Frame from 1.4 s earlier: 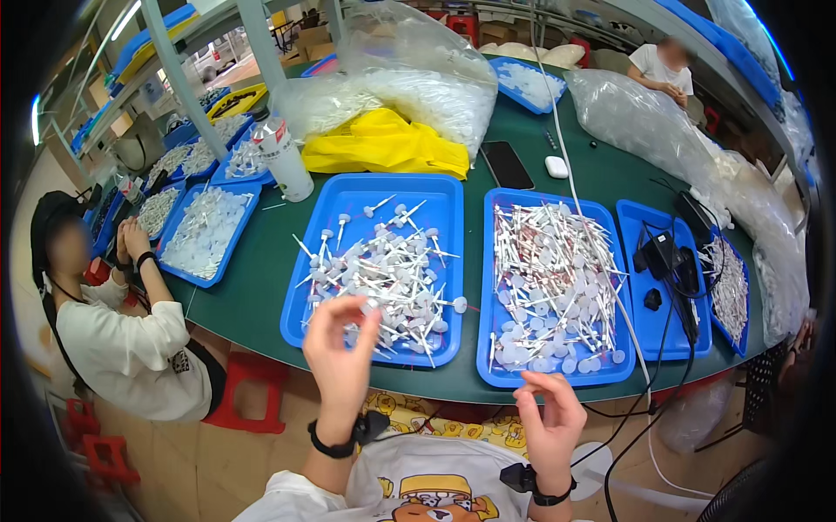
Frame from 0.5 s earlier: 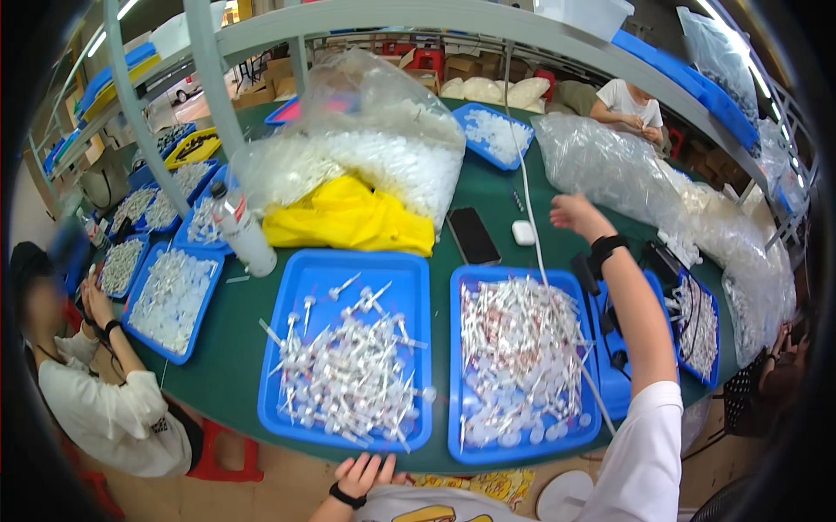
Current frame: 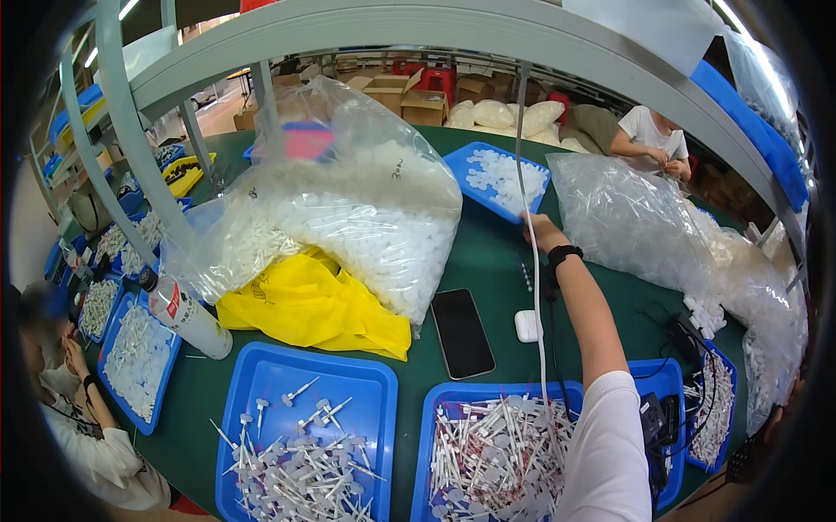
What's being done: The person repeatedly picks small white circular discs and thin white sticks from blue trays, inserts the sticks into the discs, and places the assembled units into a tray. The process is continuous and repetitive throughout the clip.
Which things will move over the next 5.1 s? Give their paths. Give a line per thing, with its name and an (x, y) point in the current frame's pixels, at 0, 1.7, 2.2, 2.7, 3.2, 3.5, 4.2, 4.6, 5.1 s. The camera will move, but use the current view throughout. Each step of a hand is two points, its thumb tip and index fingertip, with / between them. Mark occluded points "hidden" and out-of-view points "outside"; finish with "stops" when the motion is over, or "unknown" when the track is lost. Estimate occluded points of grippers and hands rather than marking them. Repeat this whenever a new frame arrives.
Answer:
blue tray of white discs: (498, 180) (664, 271) (678, 472) outside outside (330, 502) (336, 514) stops
left hand: outside outside outside outside outside/(268, 513) outside/(236, 512) outside/(245, 512) outside/(244, 514) outside/(250, 521)
right hand: (516, 212)/(519, 224) (689, 295)/(675, 294) (690, 431)/(675, 415) outside outside outside outside outside/(515, 519) outside

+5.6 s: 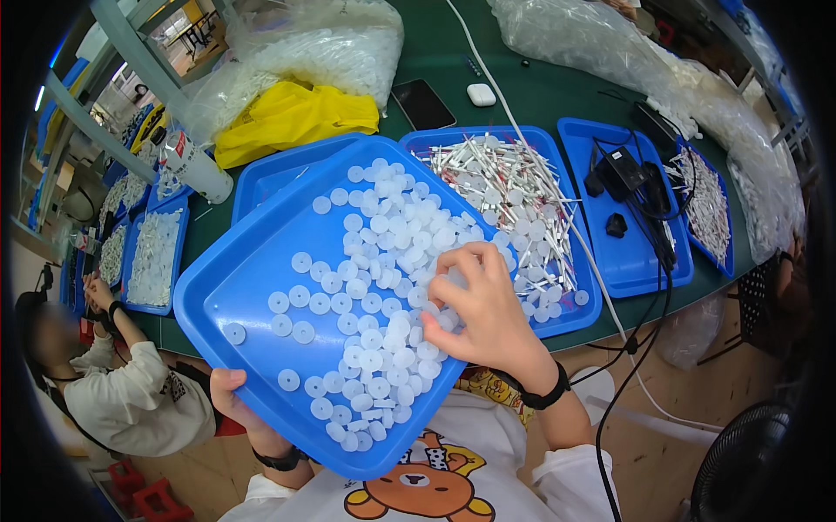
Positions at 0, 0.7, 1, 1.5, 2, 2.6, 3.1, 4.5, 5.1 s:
blue tray of white discs: (340, 303) (339, 306) (329, 307) (307, 306) (294, 296) (290, 287) (288, 274) (277, 290) (287, 297)
left hand: (230, 368)/(249, 314) (201, 348)/(232, 301) (192, 357)/(222, 304) (172, 347)/(206, 294) (171, 335)/(211, 285) (176, 314)/(220, 270) (158, 307)/(204, 264) (141, 311)/(172, 272) (157, 346)/(177, 301)
right hand: (432, 319)/(439, 301) (537, 254)/(548, 252) (436, 339)/(425, 325) (420, 339)/(397, 326) (421, 313)/(389, 304) (429, 315)/(385, 303) (430, 298)/(385, 292) (430, 318)/(382, 310) (412, 323)/(378, 315)

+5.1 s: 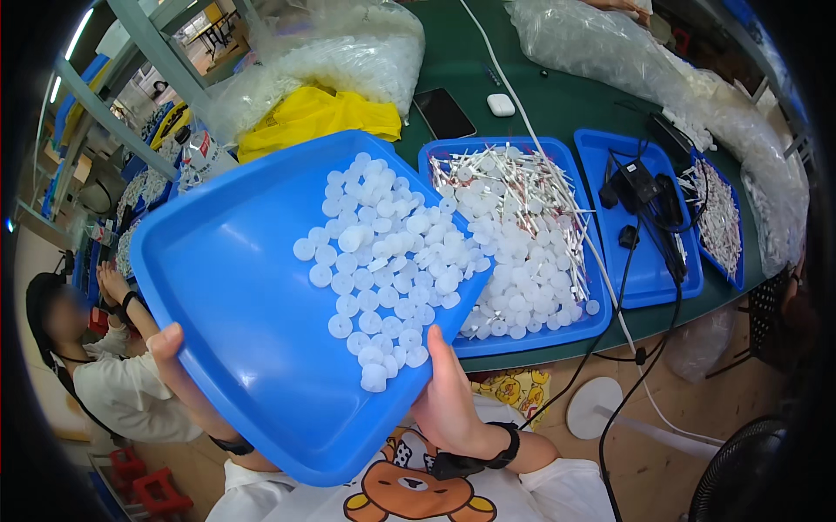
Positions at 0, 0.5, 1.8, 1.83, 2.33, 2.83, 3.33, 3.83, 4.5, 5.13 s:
blue tray of white discs: (311, 295) (312, 292) (431, 264) (433, 267) (542, 183) (619, 77) (503, 18) (475, 20) (468, 26) (468, 26)
small white disc: hidden hidden hidden hidden (434, 85) (434, 85) (434, 85) (434, 85) (434, 85) (486, 33)
left hand: (181, 336)/(202, 294) (228, 388)/(240, 353) (327, 337)/(319, 298) (328, 336)/(320, 298) (313, 346)/(331, 314) (294, 342)/(296, 320) (305, 352)/(262, 340) (305, 361)/(268, 344) (308, 360)/(276, 341) (308, 360)/(279, 343)
right hand: (430, 325)/(396, 317) (346, 413)/(379, 336) (478, 331)/(526, 262) (478, 330)/(525, 262) (660, 245)/(653, 215) (670, 125)/(666, 115) (555, 29)/(552, 28) (511, 24)/(506, 21) (470, 75)/(471, 68) (502, 56)/(502, 49)

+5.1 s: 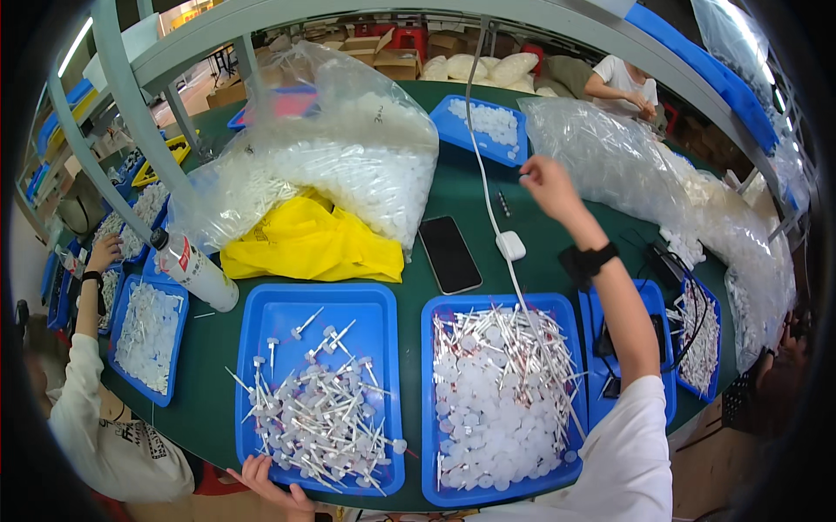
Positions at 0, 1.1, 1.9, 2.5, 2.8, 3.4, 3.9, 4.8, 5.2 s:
small white disc: hidden (406, 511) (400, 471) (418, 493) (425, 495) (445, 494) (444, 508) hidden hidden
thin white stick with red wires: hidden hidden (452, 454) (469, 500) (478, 491) (462, 495) (459, 505) hidden hidden
left hand: (297, 478)/(265, 453) (404, 515)/(410, 497) (399, 482)/(396, 457) (400, 498)/(422, 475) (408, 498)/(430, 480) (443, 505)/(451, 481) (440, 513)/(448, 495) (400, 475)/(400, 458) (442, 467)/(449, 456)
right hand: (528, 186)/(529, 178) (455, 505)/(459, 500) (453, 459)/(460, 458) (484, 504)/(479, 497) (495, 498)/(489, 490) (474, 504)/(471, 495) (461, 507)/(460, 502) (517, 465)/(522, 459) (468, 422)/(474, 419)

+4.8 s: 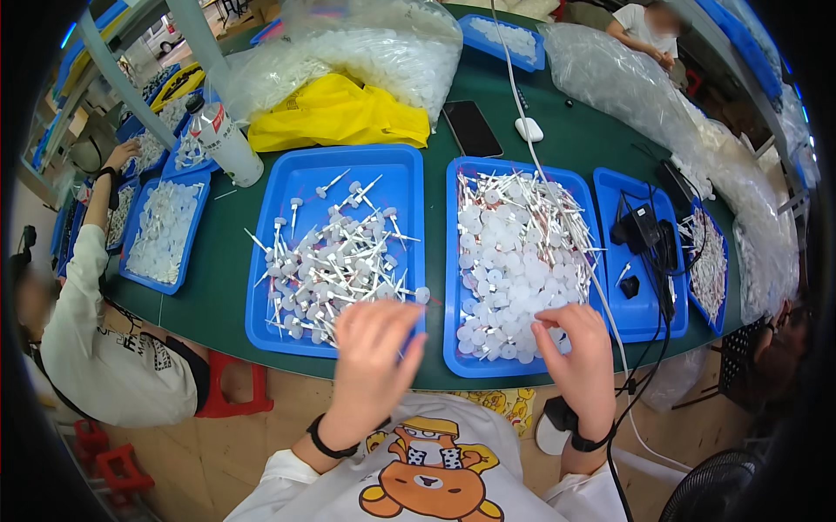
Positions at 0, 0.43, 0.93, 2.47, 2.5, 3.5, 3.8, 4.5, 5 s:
small white disc: hidden hidden (446, 350) (437, 338) (437, 336) (449, 351) (456, 358) (467, 388) (445, 385)
thin white stick with red wires: hidden hidden hidden (491, 371) (489, 370) (495, 364) (493, 367) (480, 384) (456, 385)
left hand: (417, 341)/(419, 313) (460, 340)/(468, 324) (446, 357)/(446, 343) (420, 337)/(439, 323) (418, 334)/(443, 322) (443, 350)/(452, 338) (458, 372)/(457, 344) (468, 397)/(465, 375) (445, 398)/(438, 374)
right hand: (540, 329)/(545, 322) (485, 289)/(491, 287) (480, 303)/(481, 297) (497, 384)/(496, 366) (496, 384)/(493, 367) (502, 394)/(492, 362) (506, 394)/(497, 360) (483, 394)/(486, 377) (458, 389)/(452, 369)

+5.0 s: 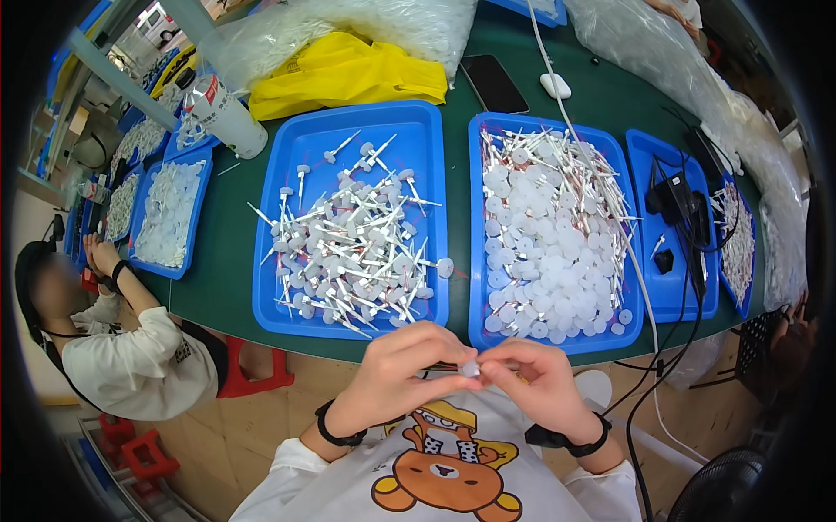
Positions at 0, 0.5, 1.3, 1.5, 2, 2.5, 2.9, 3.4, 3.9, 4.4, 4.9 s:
small white disc: hidden hidden hidden hidden (478, 336) (498, 338) (499, 342) (503, 358) stops
thin white stick with red wires: hidden hidden hidden (580, 185) (598, 179) (596, 346) (586, 364) (593, 335) (589, 367) (566, 368) (551, 367)
left hand: (469, 383)/(462, 358) (448, 317)/(449, 286) (484, 356)/(494, 344) (472, 347)/(479, 338) (478, 350)/(479, 331) (491, 358)/(485, 324) (488, 364)/(489, 329) (488, 381)/(500, 343) (490, 375)/(493, 341) (493, 379)/(500, 340) (493, 369)/(504, 340)
right hand: (483, 373)/(477, 351) (557, 297)/(565, 279) (597, 191)/(597, 193) (583, 192)/(590, 195) (600, 181)/(604, 177) (590, 350)/(592, 323) (572, 372)/(576, 341) (591, 338)/(584, 313) (561, 363)/(569, 342) (532, 369)/(545, 347) (518, 369)/(532, 353)

